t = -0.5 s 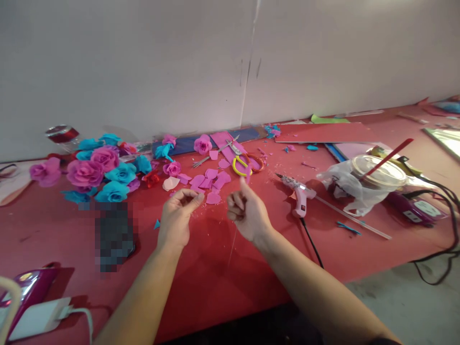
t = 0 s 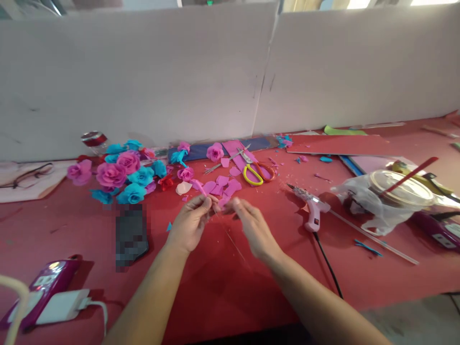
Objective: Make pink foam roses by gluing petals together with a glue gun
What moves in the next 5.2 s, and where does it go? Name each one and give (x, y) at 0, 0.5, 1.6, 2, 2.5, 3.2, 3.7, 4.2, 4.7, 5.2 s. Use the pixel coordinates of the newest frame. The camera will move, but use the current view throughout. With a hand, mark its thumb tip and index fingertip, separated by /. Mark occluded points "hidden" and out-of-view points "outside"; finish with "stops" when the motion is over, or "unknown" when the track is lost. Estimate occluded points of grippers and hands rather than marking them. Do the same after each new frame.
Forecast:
wire stem with pink foam bud: (211, 203) (206, 203) (199, 286) (190, 307) outside (241, 337) (230, 264) (209, 202) (201, 202) (201, 199)
pink hot glue gun: (311, 204) (311, 204) (311, 204) (311, 204) (311, 204) (311, 204) (311, 204) (308, 205) (282, 180) (259, 194)
left hand: (213, 200)/(214, 202) (206, 193)/(207, 198) (204, 305)/(212, 311) outside outside outside/(244, 316) (234, 271)/(236, 257) (214, 199)/(218, 193) (209, 202)/(214, 195) (208, 202)/(211, 195)
right hand: (237, 200)/(234, 217) (225, 207)/(220, 212) (228, 342)/outside outside outside outside (341, 232)/(332, 228) (306, 220)/(313, 222) (269, 210)/(274, 197) (252, 208)/(249, 212)

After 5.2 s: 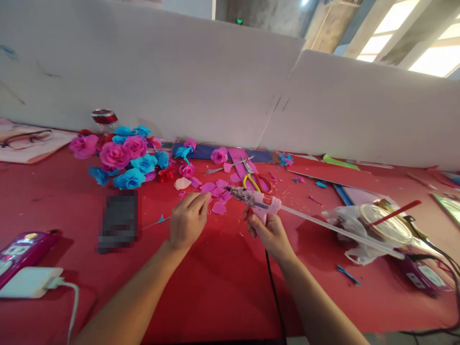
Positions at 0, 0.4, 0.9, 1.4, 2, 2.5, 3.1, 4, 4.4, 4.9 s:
wire stem with pink foam bud: (201, 196) (201, 198) (202, 198) (202, 198) (199, 196) (206, 201) (218, 203) (239, 201) (239, 201) (219, 206)
pink hot glue gun: (259, 202) (253, 206) (252, 206) (252, 206) (288, 210) (293, 225) stops
left hand: (207, 200)/(211, 194) (207, 201)/(211, 194) (207, 201)/(212, 194) (208, 200)/(211, 195) (205, 197)/(208, 193) (212, 204)/(214, 202) (216, 208)/(220, 205) (232, 220)/(235, 221) (225, 208)/(227, 213) (212, 205)/(213, 216)
right hand: (250, 214)/(245, 218) (247, 215)/(244, 221) (245, 217)/(248, 228) (244, 217)/(250, 229) (278, 215)/(273, 218) (246, 211)/(242, 209) (225, 204)/(222, 203) (243, 200)/(240, 203) (239, 201)/(237, 208) (216, 208)/(216, 213)

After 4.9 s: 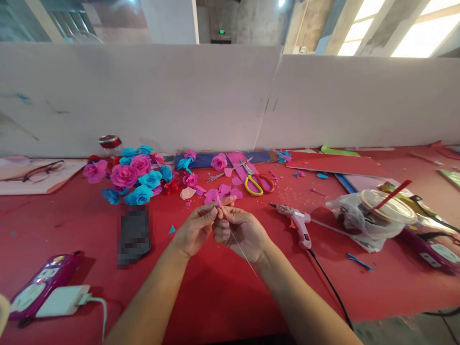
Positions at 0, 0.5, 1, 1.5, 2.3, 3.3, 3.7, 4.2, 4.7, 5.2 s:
wire stem with pink foam bud: (223, 210) (211, 208) (211, 208) (212, 206) (211, 209) (212, 209) (208, 212) (195, 209) (193, 209) (190, 205)
left hand: (216, 209)/(218, 219) (212, 201)/(212, 205) (212, 204)/(213, 199) (214, 204)/(218, 204) (209, 202)/(212, 201) (215, 205)/(216, 206) (208, 201)/(208, 205) (197, 201)/(195, 201) stops
right hand: (220, 212)/(221, 217) (214, 221)/(215, 221) (218, 224)/(216, 228) (219, 220)/(219, 226) (218, 224)/(214, 232) (219, 225)/(213, 225) (216, 233)/(208, 225) (208, 248)/(200, 237) (230, 206)/(226, 203) (228, 200)/(225, 197)

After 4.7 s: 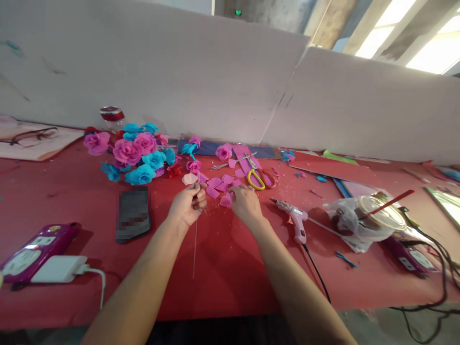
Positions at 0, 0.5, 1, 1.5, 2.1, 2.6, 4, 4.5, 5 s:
wire stem with pink foam bud: (198, 194) (195, 190) (201, 199) (202, 197) (203, 195) (203, 193) (221, 194) (202, 182) (211, 182)
pink foam petal: hidden hidden hidden hidden (222, 196) (222, 194) (239, 186) (246, 182) (243, 183)
left hand: (202, 187)/(203, 186) (202, 186)/(203, 187) (214, 193)/(214, 192) unknown
right hand: (233, 196)/(228, 192) (232, 190)/(229, 187) (235, 186)/(231, 184) (242, 191)/(236, 189) (229, 197)/(227, 197) (227, 194)/(226, 194) (238, 189)/(241, 190) (245, 184)/(247, 187) (242, 185)/(242, 186)

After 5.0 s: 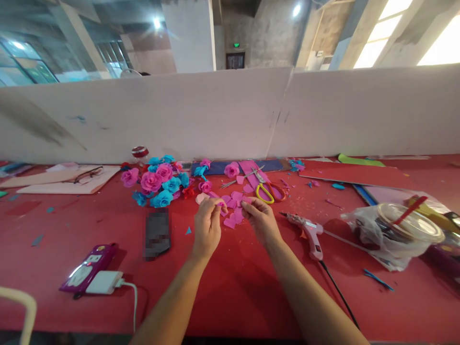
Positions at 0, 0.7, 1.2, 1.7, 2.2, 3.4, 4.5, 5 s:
wire stem with pink foam bud: (213, 205) (236, 248) (240, 227) (233, 230) (212, 217) (214, 217) (208, 214) (201, 210)
pink foam petal: (246, 201) (250, 224) (247, 229) (244, 233) (241, 238) stops
left hand: (220, 203)/(228, 212) (244, 257)/(251, 261) (247, 230)/(254, 227) (235, 231)/(239, 226) (217, 219)/(221, 221) (219, 218)/(220, 221) (212, 214)/(214, 220) (204, 212)/(207, 218)
right hand: (244, 203)/(244, 205) (252, 235)/(251, 233) (240, 249)/(237, 244) (224, 238)/(218, 244) (215, 276)/(212, 273) (221, 282)/(219, 280) (215, 278)/(214, 279) (236, 195)/(236, 193)

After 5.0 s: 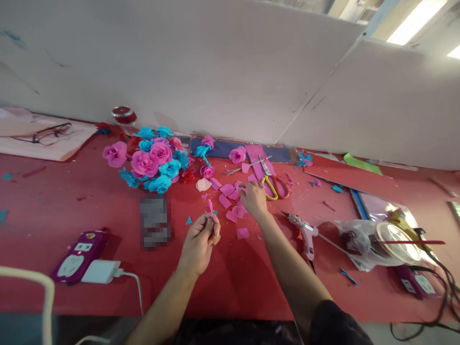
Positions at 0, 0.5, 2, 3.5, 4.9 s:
wire stem with pink foam bud: (211, 215) (214, 226) (209, 224) (214, 217) (212, 203)
left hand: (216, 218)/(217, 223) (215, 231)/(216, 236) (214, 226)/(214, 228) (224, 216)/(225, 217) (228, 193)/(218, 198)
right hand: (243, 189)/(242, 186) (241, 184)/(240, 182) (235, 183)/(233, 183) (239, 178)/(240, 175) (234, 178)/(238, 175)

